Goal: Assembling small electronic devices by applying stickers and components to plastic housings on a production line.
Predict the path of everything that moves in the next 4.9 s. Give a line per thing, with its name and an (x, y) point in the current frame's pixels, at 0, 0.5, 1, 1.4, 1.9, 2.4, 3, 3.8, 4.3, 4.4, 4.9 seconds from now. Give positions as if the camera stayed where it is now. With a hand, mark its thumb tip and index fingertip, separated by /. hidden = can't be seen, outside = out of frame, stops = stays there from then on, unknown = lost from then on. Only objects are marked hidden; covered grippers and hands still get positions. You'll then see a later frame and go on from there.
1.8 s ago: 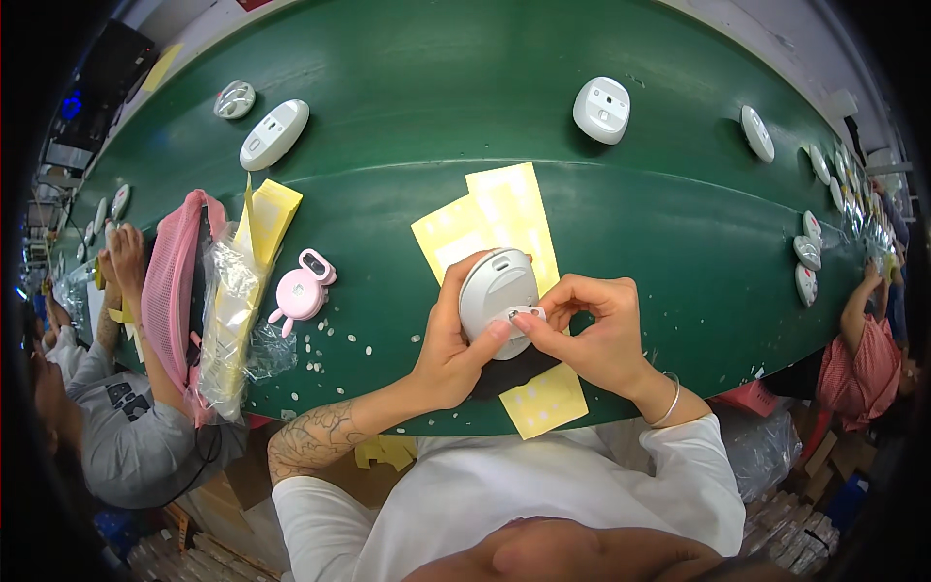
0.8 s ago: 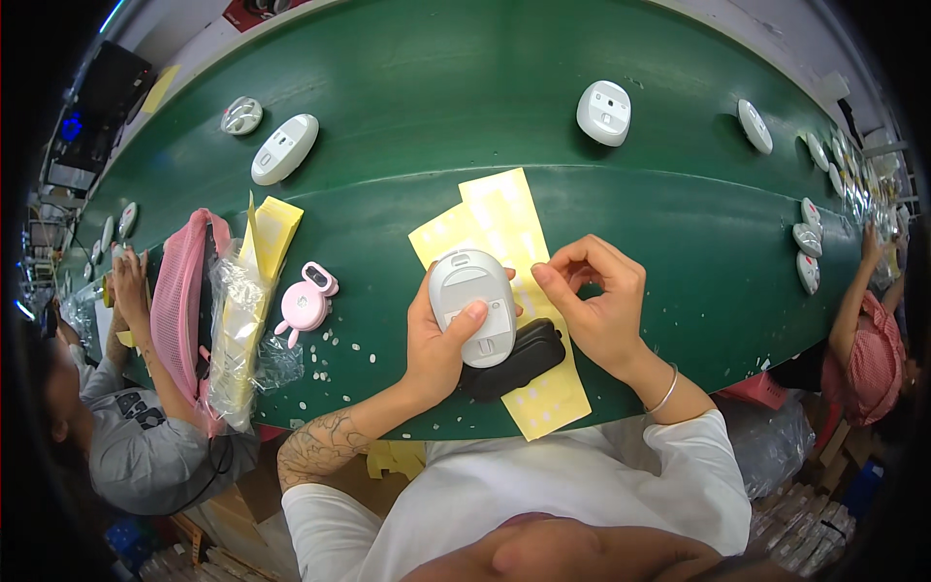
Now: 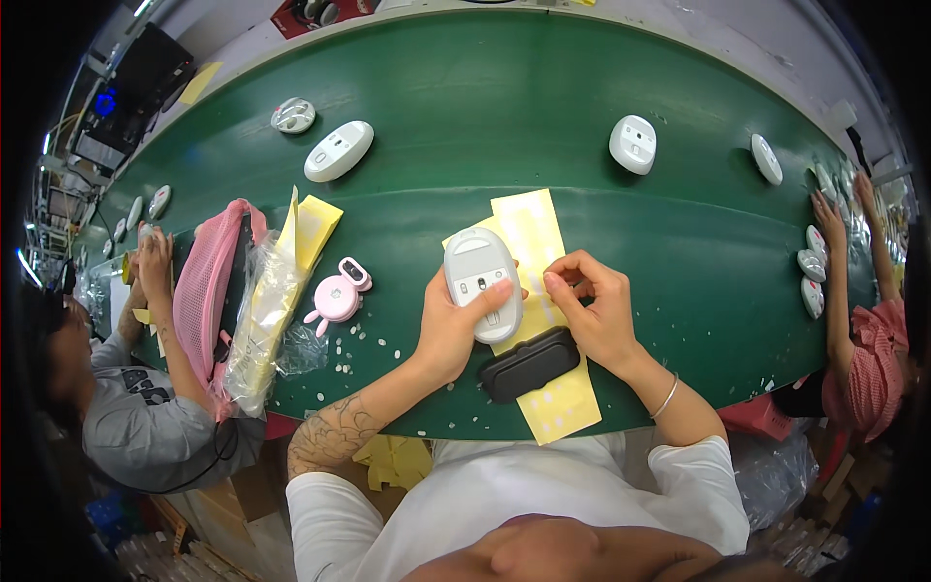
white computer mouse: (483, 284) (512, 320) (542, 177) (566, 97) (552, 97) (561, 93) stops
white computer mouse: (292, 116) (292, 116) (292, 116) (292, 116) (292, 116) (292, 116) (317, 105) (403, 238) (426, 237) stops
left hand: (504, 280)/(499, 256) (476, 269)/(503, 246) (502, 521)/(493, 557) (426, 531)/outside (355, 557)/outside (267, 146)/(259, 114) (334, 88)/(305, 101) (389, 241)/(438, 201) (422, 228)/(452, 203) stops
right hand: (547, 277)/(550, 276) (528, 282)/(515, 263) (579, 143)/(566, 147) (586, 74)/(591, 80) (564, 69)/(571, 55) (581, 165)/(578, 135) (606, 263)/(604, 240) (498, 262)/(489, 232) (494, 266)/(488, 240) (494, 266)/(487, 241) (496, 257)/(492, 244)

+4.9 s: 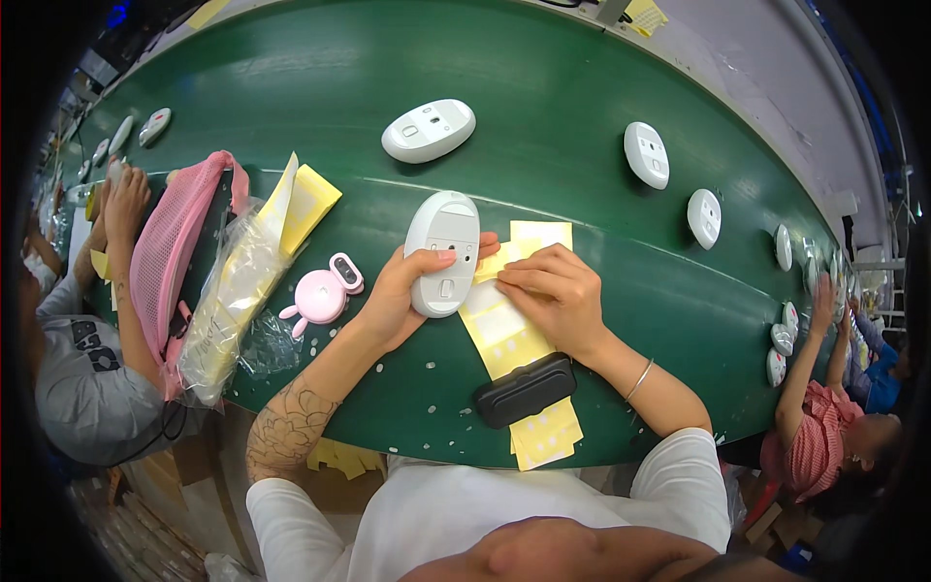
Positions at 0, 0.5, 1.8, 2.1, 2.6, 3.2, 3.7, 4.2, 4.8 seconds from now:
white computer mouse: (441, 253) (427, 248) (430, 257) (456, 336) (482, 395) (494, 394) (496, 393) (518, 383) (519, 373)
left hand: (449, 252)/(476, 226) (426, 253)/(465, 209) (426, 270)/(468, 228) (439, 371)/(474, 317) (448, 413)/(472, 366) (464, 407)/(480, 359) (466, 413)/(482, 359) (476, 402)/(490, 357) (474, 396)/(489, 354)
right hand: (507, 289)/(507, 275) (513, 294)/(508, 285) (510, 299)/(508, 287) (510, 299)/(508, 283) (510, 304)/(507, 288) (510, 300)/(510, 289) (513, 306)/(512, 298) (519, 301)/(519, 294) (521, 298)/(522, 289)

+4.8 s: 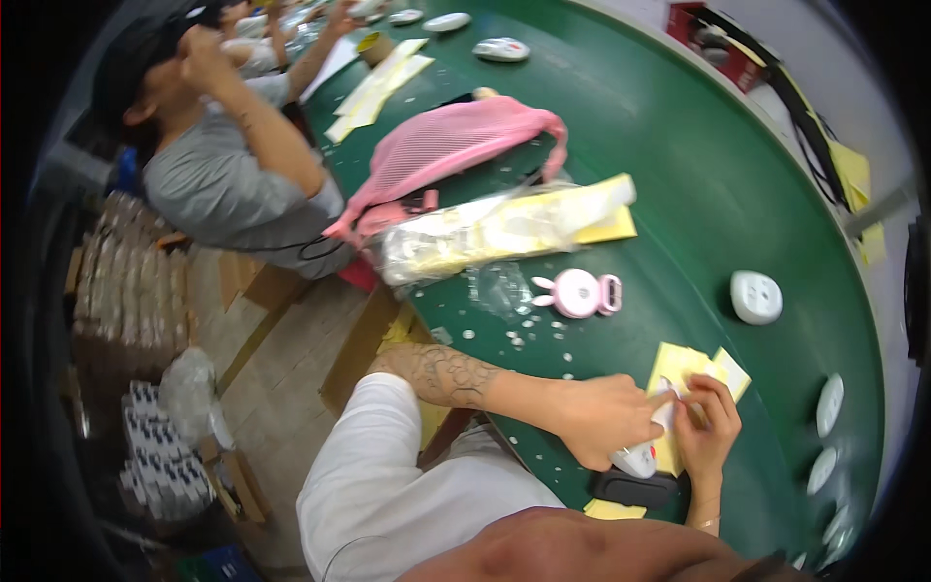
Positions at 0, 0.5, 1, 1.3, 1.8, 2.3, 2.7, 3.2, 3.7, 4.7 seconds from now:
white computer mouse: (633, 454) (625, 451) (624, 455) (624, 454) (629, 456) (625, 425) (624, 423) (654, 418) (674, 340) (670, 304)
small white label sticker: (671, 388) (661, 386) (661, 388) (662, 390) (665, 392) (660, 389) (664, 399) (736, 421) (711, 418) (715, 416)
left hand: (598, 447)/(634, 424) (586, 449)/(637, 422) (584, 452)/(633, 424) (585, 451)/(631, 423) (589, 452)/(636, 427) (590, 431)/(635, 415) (590, 430)/(632, 417) (620, 434)/(666, 416) (680, 358)/(693, 344) (679, 313)/(692, 293)
right hand: (681, 402)/(689, 396) (669, 405)/(676, 403) (668, 404)/(677, 403) (669, 406)/(680, 402) (671, 410)/(679, 403) (670, 408)/(679, 402) (675, 414)/(681, 413) (723, 431)/(740, 429) (709, 430)/(726, 433) (711, 429)/(727, 433)

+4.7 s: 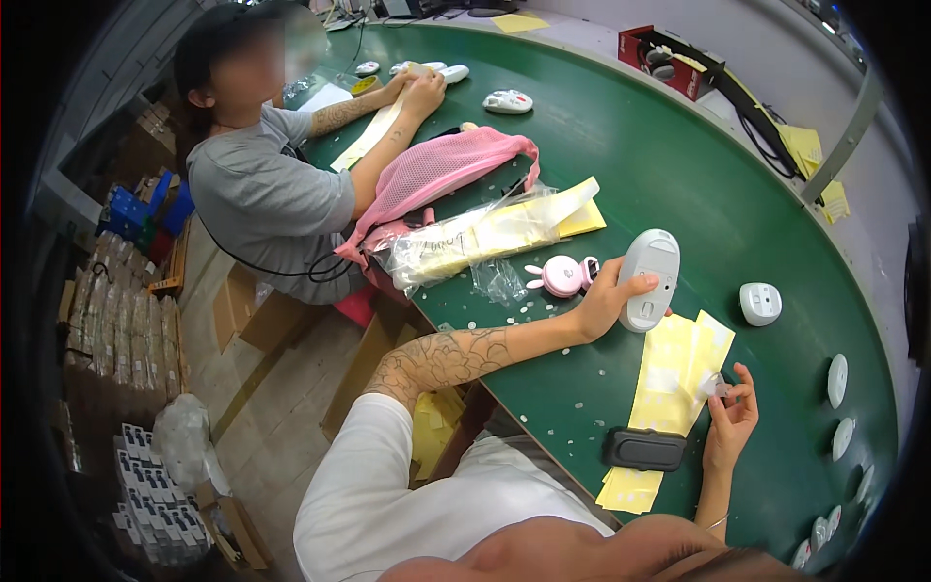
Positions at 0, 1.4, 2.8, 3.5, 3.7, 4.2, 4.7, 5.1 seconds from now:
white computer mouse: (647, 279) (640, 271) (620, 306) (619, 329) (632, 331) (641, 343) (640, 320) (639, 319)
small white label sticker: (711, 386) (713, 378) (699, 374) (694, 380) (698, 382) (700, 387) (702, 404) (695, 412)
left hand: (655, 281)/(667, 270) (650, 276)/(660, 258) (635, 322)/(646, 282) (635, 332)/(648, 297) (644, 338)/(658, 299) (645, 358)/(667, 318) (647, 314)/(658, 295) (642, 310)/(654, 293)
right hand: (710, 399)/(726, 399) (711, 394)/(727, 388) (699, 391)/(715, 388) (689, 397)/(704, 393) (696, 397)/(712, 394) (704, 402)/(716, 403) (698, 413)/(710, 415) (698, 421)/(712, 422)

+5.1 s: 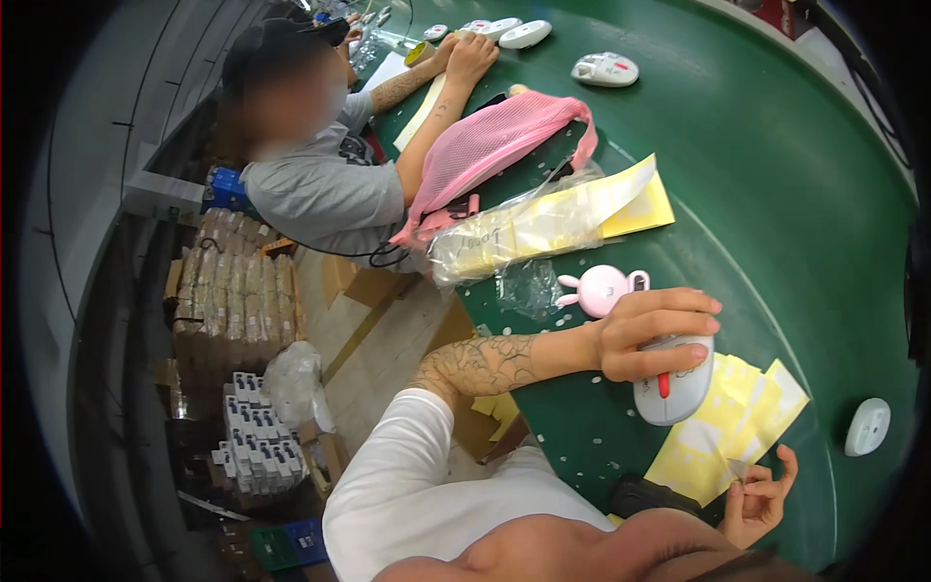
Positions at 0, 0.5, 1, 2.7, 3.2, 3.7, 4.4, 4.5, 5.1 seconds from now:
white computer mouse: (673, 374) (671, 369) (667, 351) (690, 352) (689, 352) (688, 352) (689, 352) (687, 350) (679, 343)
small white label sticker: (738, 470) (745, 467) (739, 451) hidden (685, 362) (688, 361) (690, 361) (687, 361) hidden
left hand: (688, 356)/(698, 350) (687, 362)/(701, 343) (670, 365)/(710, 319) (677, 296)/(726, 324) (675, 296)/(724, 324) (674, 306)/(718, 320) (685, 361)/(720, 320) stops

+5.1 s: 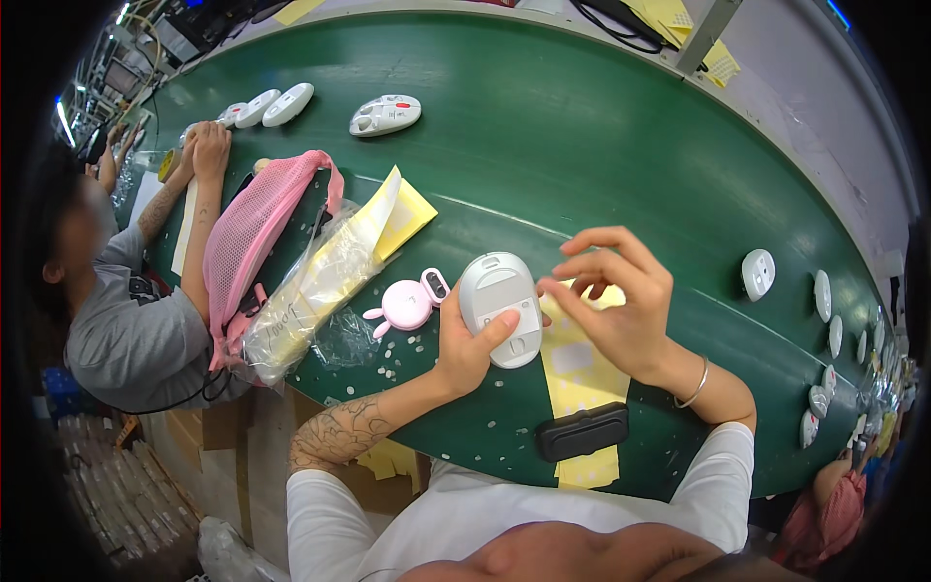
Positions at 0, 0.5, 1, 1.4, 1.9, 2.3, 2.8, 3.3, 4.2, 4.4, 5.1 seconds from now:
white computer mouse: (500, 308) (504, 311) (528, 316) (532, 303) (540, 305) (540, 309) (546, 304) (548, 304) (574, 284) (571, 262) (551, 282)
left hand: (512, 313)/(519, 274) (488, 294)/(519, 270) (549, 337)/(552, 288) (544, 300)/(547, 264) (562, 313)/(562, 268) (568, 338)/(568, 279) (565, 336)/(568, 272) (536, 337)/(566, 266) (517, 300)/(506, 256) (537, 504)/(541, 466) outside
right hand: (546, 299)/(561, 278) (516, 336)/(515, 253) (552, 269)/(545, 253) (544, 346)/(551, 248) (528, 361)/(553, 243) (525, 358)/(556, 254) (527, 360)/(564, 242) (531, 366)/(567, 238) (536, 350)/(601, 222) (527, 344)/(592, 218) (522, 342)/(579, 220)

